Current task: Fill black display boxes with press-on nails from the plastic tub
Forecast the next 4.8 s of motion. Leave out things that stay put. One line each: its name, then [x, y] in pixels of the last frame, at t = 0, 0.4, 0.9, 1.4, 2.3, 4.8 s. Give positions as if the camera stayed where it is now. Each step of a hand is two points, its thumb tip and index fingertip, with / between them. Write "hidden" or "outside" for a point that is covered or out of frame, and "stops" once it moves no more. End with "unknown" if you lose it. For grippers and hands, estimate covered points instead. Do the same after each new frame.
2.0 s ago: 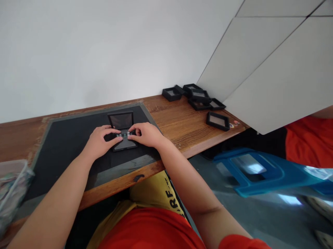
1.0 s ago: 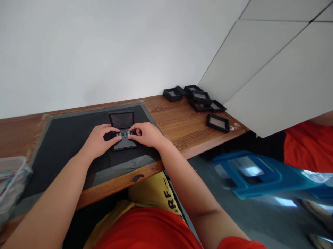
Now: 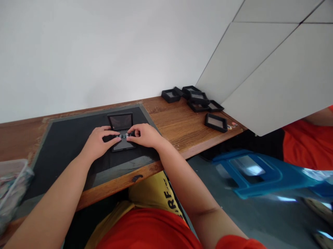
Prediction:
left hand: [121, 137]/[119, 134] [121, 136]/[119, 134] [120, 137]/[119, 135] [120, 137]/[118, 135] [113, 133]/[112, 127] [70, 144]/[61, 136]
right hand: [127, 139]/[129, 134] [130, 138]/[130, 133] [130, 137]/[129, 133] [130, 137]/[129, 134] [136, 130]/[133, 135] [137, 131]/[134, 132]

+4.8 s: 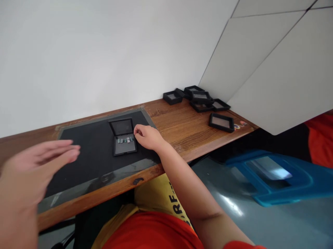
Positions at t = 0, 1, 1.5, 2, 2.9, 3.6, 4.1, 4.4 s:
teal patterned press-on nail: hidden [125, 140] [119, 145] [122, 145] [119, 142] [120, 147] stops
left hand: [74, 149]/[67, 142] [119, 142]/[115, 135] [120, 143]/[116, 135] [122, 148]/[118, 139] [121, 144]/[120, 140] [120, 148]/[119, 145] stops
right hand: [137, 135]/[135, 136] [127, 143]/[124, 140] [121, 146]/[120, 146] [120, 147]/[123, 146] [116, 143]/[121, 144] [130, 120]/[134, 125] [130, 121]/[134, 126] [129, 122]/[133, 128]

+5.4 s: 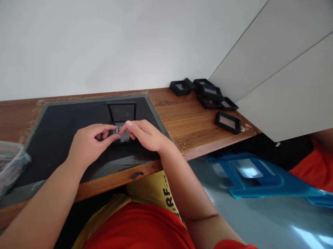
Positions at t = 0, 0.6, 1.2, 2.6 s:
right hand: [123, 120]/[120, 136] [128, 119]/[119, 135] [129, 122]/[120, 137] [127, 127]/[120, 134]

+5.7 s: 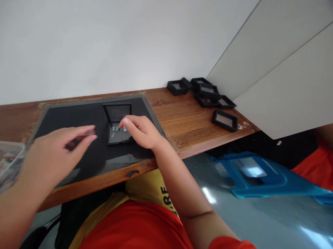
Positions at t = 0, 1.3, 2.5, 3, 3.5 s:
pink glitter press-on nail: [95, 131] [115, 127] [120, 135] stops
left hand: [94, 135]/[95, 128] [112, 125]/[112, 118] [101, 119]/[99, 115] stops
right hand: [120, 119]/[122, 132] [115, 131]/[119, 128] [123, 139]/[121, 134] stops

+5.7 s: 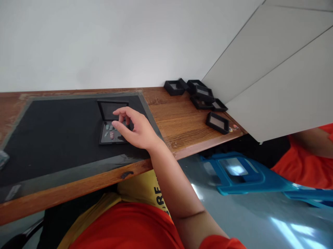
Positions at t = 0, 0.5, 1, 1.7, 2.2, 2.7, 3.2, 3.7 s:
silver jeweled press-on nail: hidden hidden hidden [112, 124] [113, 126] [116, 121] [118, 118] [117, 118]
right hand: [114, 122]/[113, 115] [117, 123]/[116, 110] [119, 125]/[116, 115] [110, 130]/[108, 121] [113, 129]/[108, 124] [112, 126]/[113, 119] [114, 122]/[116, 117] [115, 123]/[115, 117]

